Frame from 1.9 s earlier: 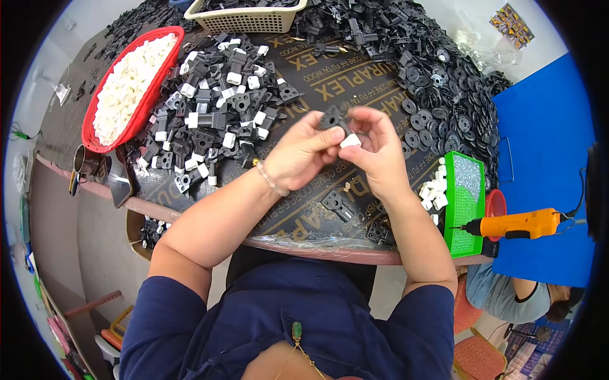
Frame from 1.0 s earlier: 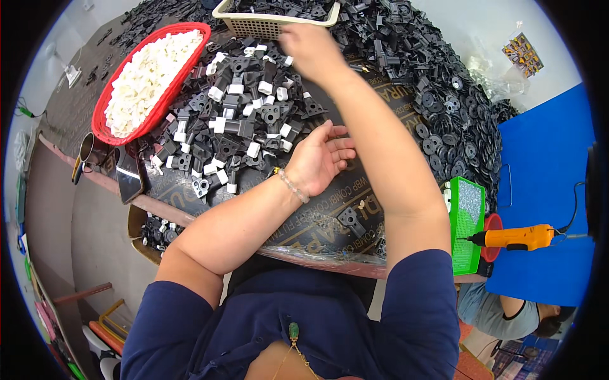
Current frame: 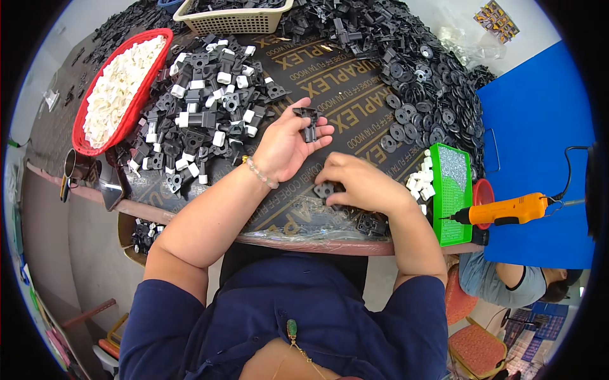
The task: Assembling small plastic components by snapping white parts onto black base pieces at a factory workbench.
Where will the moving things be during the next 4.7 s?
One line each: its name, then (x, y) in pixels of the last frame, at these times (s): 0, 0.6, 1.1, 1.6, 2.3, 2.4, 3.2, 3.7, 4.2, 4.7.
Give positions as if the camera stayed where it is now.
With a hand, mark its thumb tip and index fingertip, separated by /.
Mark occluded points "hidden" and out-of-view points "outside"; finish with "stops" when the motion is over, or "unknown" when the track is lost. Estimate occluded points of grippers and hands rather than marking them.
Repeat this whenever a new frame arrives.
black bracket half: (307, 123) (337, 130) (340, 132) (342, 135) (349, 140) (344, 130) (316, 116) (314, 120) (316, 123) (323, 96)
black bracket half: (327, 191) (346, 132) (347, 132) (347, 135) (353, 141) (347, 131) (317, 116) (315, 119) (316, 122) (324, 94)
white plastic cap: hidden hidden hidden hidden hidden hidden (404, 141) (346, 133) (344, 138) (325, 124)
left hand: (308, 116)/(310, 101) (334, 132)/(345, 117) (334, 134)/(348, 118) (336, 135)/(350, 117) (337, 153)/(339, 143) (332, 143)/(335, 138) (323, 129)/(318, 106) (328, 131)/(318, 103) (333, 138)/(328, 103) (307, 105)/(329, 97)
right hand: (332, 206)/(318, 182) (342, 146)/(350, 119) (344, 147)/(356, 123) (353, 143)/(359, 121) (366, 140)/(365, 130) (384, 131)/(385, 130) (408, 144)/(405, 133) (347, 135)/(348, 123) (346, 141)/(348, 131) (312, 136)/(327, 78)

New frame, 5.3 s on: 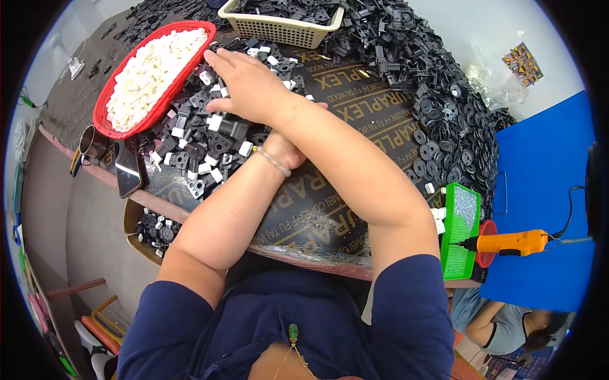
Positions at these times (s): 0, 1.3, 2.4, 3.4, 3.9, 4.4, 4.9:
black bracket half: hidden (350, 147) (367, 157) (378, 173) (361, 140) (348, 146) (369, 159)
black bracket half: hidden (396, 218) (384, 163) (385, 177) (366, 142) (353, 147) (375, 160)
white plastic cap: (429, 188) (429, 188) (429, 188) (424, 177) (422, 170) (376, 167) (382, 182)
left hand: (308, 102)/(327, 105) (346, 141)/(352, 134) (358, 155)/(364, 148) (365, 183)/(366, 175) (358, 157)/(357, 134) (364, 161)/(355, 140) (371, 168)/(371, 153)
right hand: (210, 104)/(211, 53) (395, 226)/(396, 209) (368, 187)/(387, 150) (391, 176)/(387, 174) (411, 171)/(412, 164) (374, 168)/(376, 162) (374, 180)/(381, 136)

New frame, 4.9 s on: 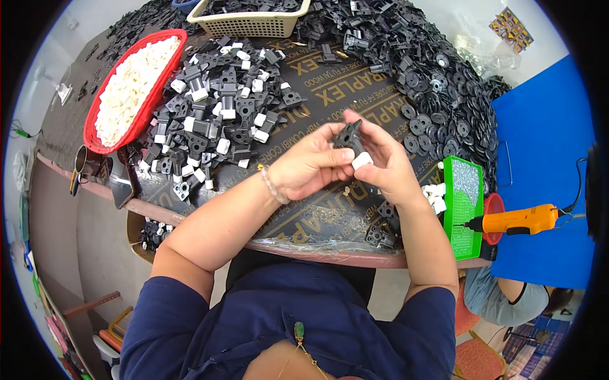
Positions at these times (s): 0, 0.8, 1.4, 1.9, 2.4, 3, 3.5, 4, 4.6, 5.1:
black bracket half: (328, 54) (318, 33) (346, 140) (344, 143) (354, 150) (361, 152) (362, 158) (353, 128) (332, 124) (338, 132)
black bracket half: hidden hidden hidden (385, 156) (377, 156) (368, 154) (365, 161) (352, 128) (332, 124) (338, 132)
white plastic cap: (441, 165) (441, 165) (441, 165) (441, 165) (441, 165) (441, 165) (441, 165) (442, 175) (377, 150) (360, 153)
left hand: (352, 147)/(353, 132) (315, 115)/(331, 122) (349, 153)/(352, 130) (342, 141)/(345, 133) (348, 152)/(356, 139) (352, 152)/(364, 142) (353, 170)/(354, 158) (343, 144)/(345, 138) (341, 139)/(336, 111) (352, 149)/(343, 116)
right hand: (355, 160)/(361, 113) (323, 50)/(318, 40) (383, 148)/(387, 135) (383, 164)/(382, 149) (371, 165)/(383, 136) (363, 165)/(377, 137) (369, 163)/(371, 152) (440, 177)/(440, 164) (372, 156)/(379, 138) (362, 156)/(364, 144)

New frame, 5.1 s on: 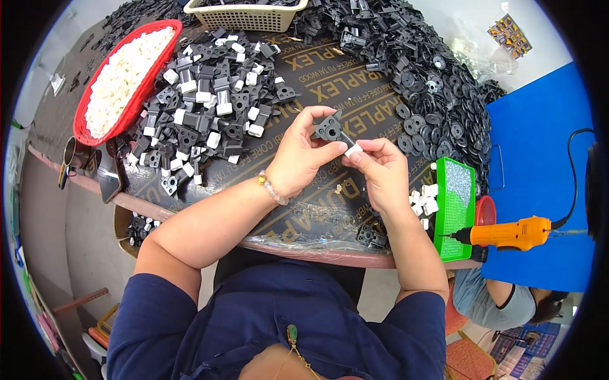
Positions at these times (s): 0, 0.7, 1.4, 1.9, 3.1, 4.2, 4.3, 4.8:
black bracket half: (330, 129) (250, 71) hidden hidden hidden hidden hidden hidden
black bracket half: (330, 129) (253, 71) hidden hidden hidden hidden hidden hidden
white plastic cap: (353, 151) (238, 96) hidden hidden hidden hidden hidden hidden
black bracket half: hidden hidden (370, 67) (339, 142) (350, 149) (354, 140) (346, 128) (333, 130)
black bracket half: (380, 212) (380, 212) (380, 212) (380, 212) (363, 151) (357, 142) (348, 130) (334, 130)
white plastic cap: hidden hidden hidden hidden hidden (405, 179) (393, 161) (364, 161)
left hand: (344, 147)/(337, 114) (293, 98)/(324, 102) (304, 117)/(322, 119) (325, 128)/(336, 130) (344, 150)/(352, 128) (340, 150)/(343, 132) (336, 144)/(338, 123) (337, 145)/(330, 115)
right hand: (354, 155)/(357, 143) (239, 110)/(258, 54) (366, 86)/(367, 71) (377, 136)/(372, 117) (361, 162)/(371, 142) (401, 180)/(408, 168) (390, 170)/(393, 153) (359, 168)/(355, 149)

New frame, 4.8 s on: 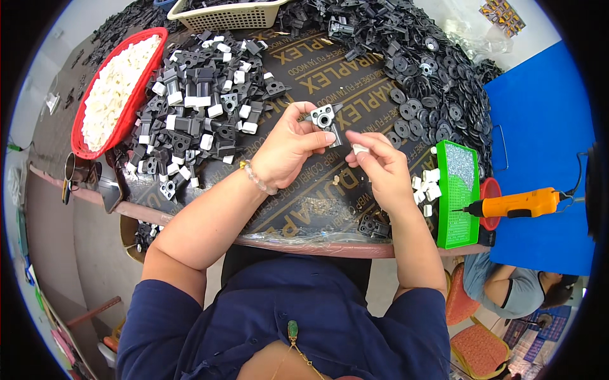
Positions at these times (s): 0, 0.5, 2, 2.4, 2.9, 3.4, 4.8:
white plastic cap: (360, 149) (345, 151) hidden hidden hidden hidden hidden
black bracket half: hidden hidden hidden (334, 97) (324, 126) (332, 127) (342, 117)
black bracket half: (373, 227) (373, 227) (373, 227) (373, 227) (367, 219) (348, 130) (343, 117)
left hand: (331, 135)/(322, 105) (337, 142)/(325, 113) (279, 98)/(298, 102) (305, 105)/(318, 110) (321, 123)/(326, 106) (328, 127)/(337, 112) (337, 136)/(343, 131)
right hand: (356, 156)/(350, 137) (345, 156)/(347, 143) (316, 28)/(331, 19) (329, 114)/(330, 68) (371, 235)/(369, 210) (348, 141)/(348, 114) (413, 183)/(422, 172)

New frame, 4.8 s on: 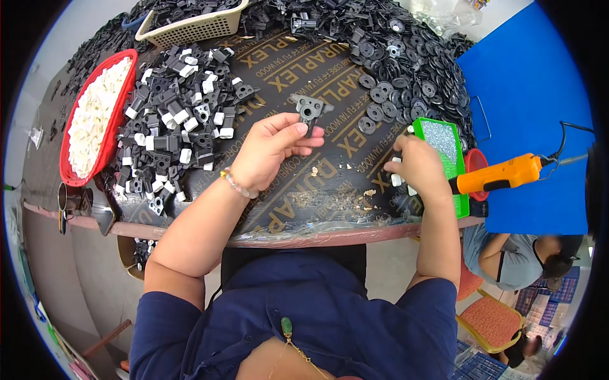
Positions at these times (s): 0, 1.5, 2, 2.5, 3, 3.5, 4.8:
black bracket half: (310, 110) (262, 80) hidden hidden hidden hidden hidden
black bracket half: (310, 110) (265, 79) hidden hidden hidden hidden hidden
white plastic cap: (396, 161) (270, 105) hidden hidden hidden hidden hidden
left hand: (307, 129)/(313, 123) (282, 111)/(299, 116) (300, 125)/(312, 141) outside outside outside (321, 125)/(323, 132)
right hand: (393, 165)/(402, 153) (260, 117)/(257, 63) (279, 60)/(275, 45) (375, 113)/(367, 102) (409, 159)/(413, 140) (389, 182)/(407, 159) (273, 14)/outside

